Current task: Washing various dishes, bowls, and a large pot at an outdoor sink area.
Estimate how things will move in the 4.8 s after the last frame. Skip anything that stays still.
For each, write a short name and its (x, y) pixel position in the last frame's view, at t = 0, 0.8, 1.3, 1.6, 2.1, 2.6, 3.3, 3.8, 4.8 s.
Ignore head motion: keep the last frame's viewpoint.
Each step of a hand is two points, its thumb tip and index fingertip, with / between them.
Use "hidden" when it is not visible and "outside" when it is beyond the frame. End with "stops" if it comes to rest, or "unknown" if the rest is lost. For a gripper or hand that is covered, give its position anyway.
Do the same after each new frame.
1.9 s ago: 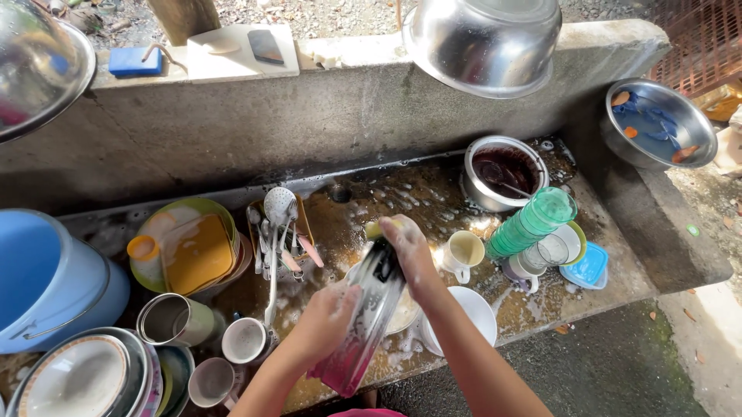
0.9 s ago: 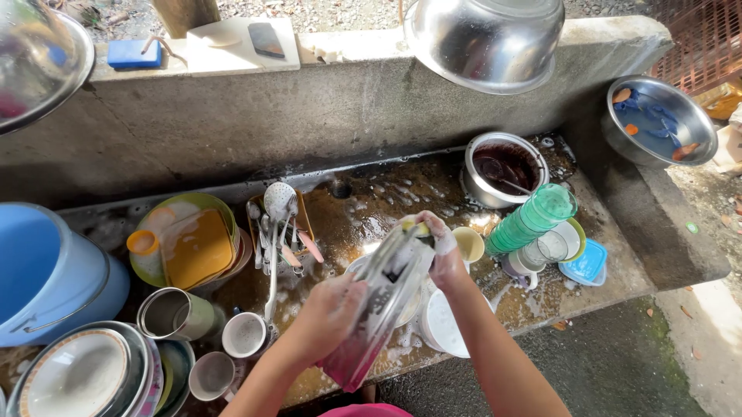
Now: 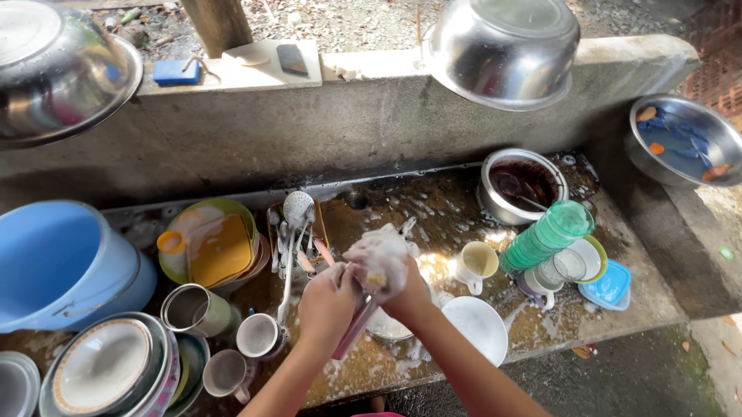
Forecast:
perforated metal steamer basket: (357, 310) (337, 319) (287, 258) (249, 235) (218, 243) stops
yellow sponge: (376, 277) (394, 254) (361, 244) (317, 238) (329, 252) (465, 338) (462, 342) (406, 247) hidden
small steel pot: (391, 322) (391, 322) (391, 322) (391, 322) (391, 322) (391, 322) (401, 278) (390, 296) (369, 256)
left hand: (355, 271)/(352, 288) (360, 378)/(325, 372) (251, 334)/(256, 317) (209, 355)/(210, 322) (217, 357)/(225, 341) (351, 355)/(367, 340) (386, 273)/(390, 270) (384, 302)/(379, 287) (309, 257)/(333, 250)
right hand: (360, 258)/(358, 248) (385, 240)/(369, 265) (343, 259)/(344, 254) (295, 244)/(301, 238) (315, 258)/(324, 251) (456, 344)/(473, 336) (453, 347)/(459, 339) (396, 250)/(399, 251) (433, 287)/(421, 277)

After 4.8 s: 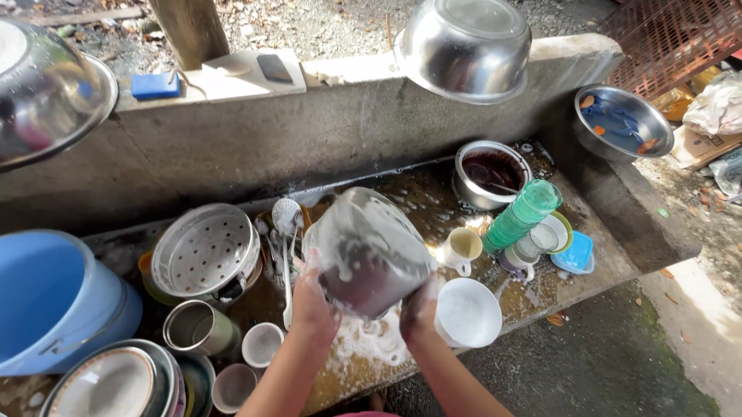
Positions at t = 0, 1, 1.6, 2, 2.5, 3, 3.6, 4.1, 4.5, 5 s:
yellow sponge: hidden (401, 263) (371, 286) (379, 268) (388, 249) (391, 263) (394, 280) (359, 302) (369, 319) (381, 337)
small steel pot: (369, 251) (358, 311) (370, 337) (381, 280) (375, 300) (385, 316) (373, 293) (394, 301) (375, 306) (376, 306)
left hand: (316, 257)/(336, 248) (324, 274)/(340, 279) (370, 300)/(374, 316) (325, 267)/(341, 260) (341, 278)/(349, 289) (319, 276)/(347, 285) (342, 283)/(325, 283) (354, 322)/(347, 313) (339, 326)/(320, 301) (345, 327)/(334, 307)
right hand: (430, 275)/(414, 268) (402, 266)/(392, 253) (381, 262)/(370, 264) (392, 278)/(385, 273) (388, 258)/(384, 249) (419, 286)/(404, 293) (383, 276)/(383, 283) (350, 310)/(342, 303) (383, 312)/(381, 305) (378, 340)/(380, 331)

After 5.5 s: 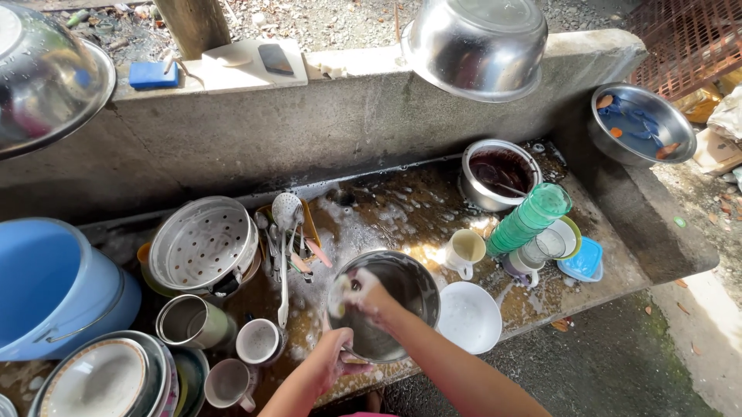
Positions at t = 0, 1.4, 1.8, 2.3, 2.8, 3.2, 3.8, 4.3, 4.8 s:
yellow sponge: (341, 297) (357, 337) (384, 291) (385, 315) (373, 312) (364, 310) (419, 327) stops
small steel pot: (384, 306) (384, 303) (409, 326) (411, 293) (389, 325) (378, 327) (356, 301) (353, 286) (353, 286)
white soap bowl: (467, 317) (467, 317) (467, 317) (467, 317) (467, 317) (467, 317) (464, 316) (422, 322) (416, 318)
left hand: (353, 340)/(355, 330) (353, 332)/(338, 291) (373, 340)/(366, 296) (381, 311)/(368, 265) (367, 319)/(362, 277) (375, 311)/(358, 293) (339, 328)/(326, 311) (362, 348)/(361, 346) (398, 395)/(399, 395)
right hand: (343, 286)/(345, 273) (362, 352)/(365, 355) (410, 306)/(404, 304) (385, 328)/(382, 321) (375, 327)/(371, 335) (371, 316)/(364, 302) (488, 332)/(502, 317) (438, 358)/(454, 340) outside

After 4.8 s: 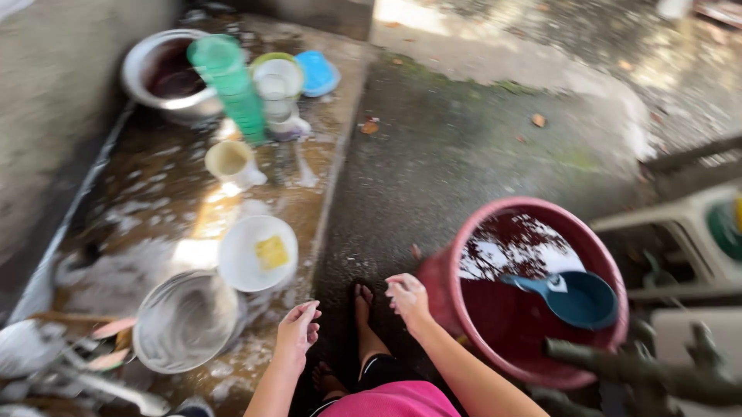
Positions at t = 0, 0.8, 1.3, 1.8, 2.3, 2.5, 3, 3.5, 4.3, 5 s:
blue water dipper: (579, 299) (579, 299) (589, 297) (511, 282) (503, 246) (472, 213) (383, 113) outside outside outside
left hand: (314, 306)/(315, 305) (464, 296)/(463, 293) (404, 302)/(401, 299) (433, 284)/(433, 280) (376, 268)/(376, 265) (361, 227)/(362, 227) (295, 135)/(300, 137) (198, 46)/(200, 48) (195, 38)/(202, 44) (160, 3)/(174, 38)
right hand: (392, 285)/(389, 282) (534, 290)/(528, 289) (546, 296)/(536, 282) (505, 307)/(502, 311) (499, 281)/(495, 290) (478, 253)/(473, 263) (405, 160)/(409, 176) (345, 50)/(349, 62) outside/(267, 5) outside

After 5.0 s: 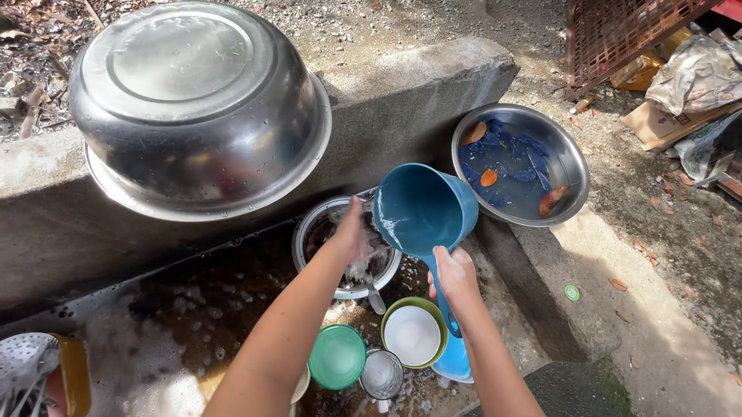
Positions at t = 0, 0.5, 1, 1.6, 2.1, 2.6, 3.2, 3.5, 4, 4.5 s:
blue water dipper: (424, 210) (390, 200) (359, 199) (360, 186) (374, 179) (381, 185) (148, 325) (179, 375) (212, 384) (204, 372)
left hand: (360, 196)/(355, 210) (359, 211)/(361, 207) (328, 216)/(306, 175) (330, 205)/(307, 164) (335, 218)/(337, 158) (329, 211)/(351, 170) (121, 392)/(42, 382) outside/(138, 415) outside outside/(204, 402)
right hand: (436, 246)/(432, 260) (404, 238)/(398, 253) (372, 231)/(367, 236) (361, 218)/(359, 225) (371, 227)/(360, 229) (369, 236)/(364, 223) (396, 340)/(402, 313) outside/(245, 400) outside/(280, 413) outside

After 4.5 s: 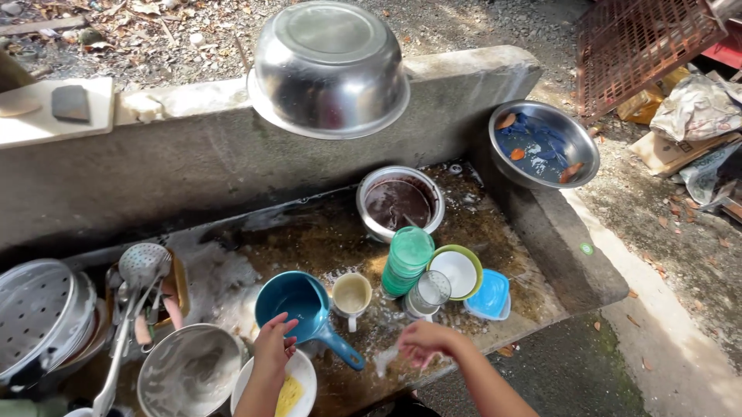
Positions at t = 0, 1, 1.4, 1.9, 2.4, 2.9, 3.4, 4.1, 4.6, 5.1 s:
aluminum pot with brown residue and spoon: (400, 204) (401, 206) (416, 207) (491, 143) (490, 59) (465, 44) (466, 33) (470, 40) (475, 30) (475, 30)
left hand: (284, 325)/(284, 315) (363, 228)/(347, 216) (379, 232)/(364, 224) (443, 170)/(431, 164) (442, 64)/(432, 58) (423, 45)/(413, 41) (429, 31)/(419, 27) (436, 41)/(419, 48) (416, 133)/(416, 133) (281, 312)/(275, 304)
right hand: (402, 341)/(400, 345) (433, 220)/(436, 215) (448, 217)/(450, 213) (528, 157)/(526, 157) (533, 67)/(530, 67) (505, 50)/(502, 48) (504, 37)/(501, 39) (510, 40)/(502, 49) (510, 146)/(512, 139) (405, 266)/(409, 252)

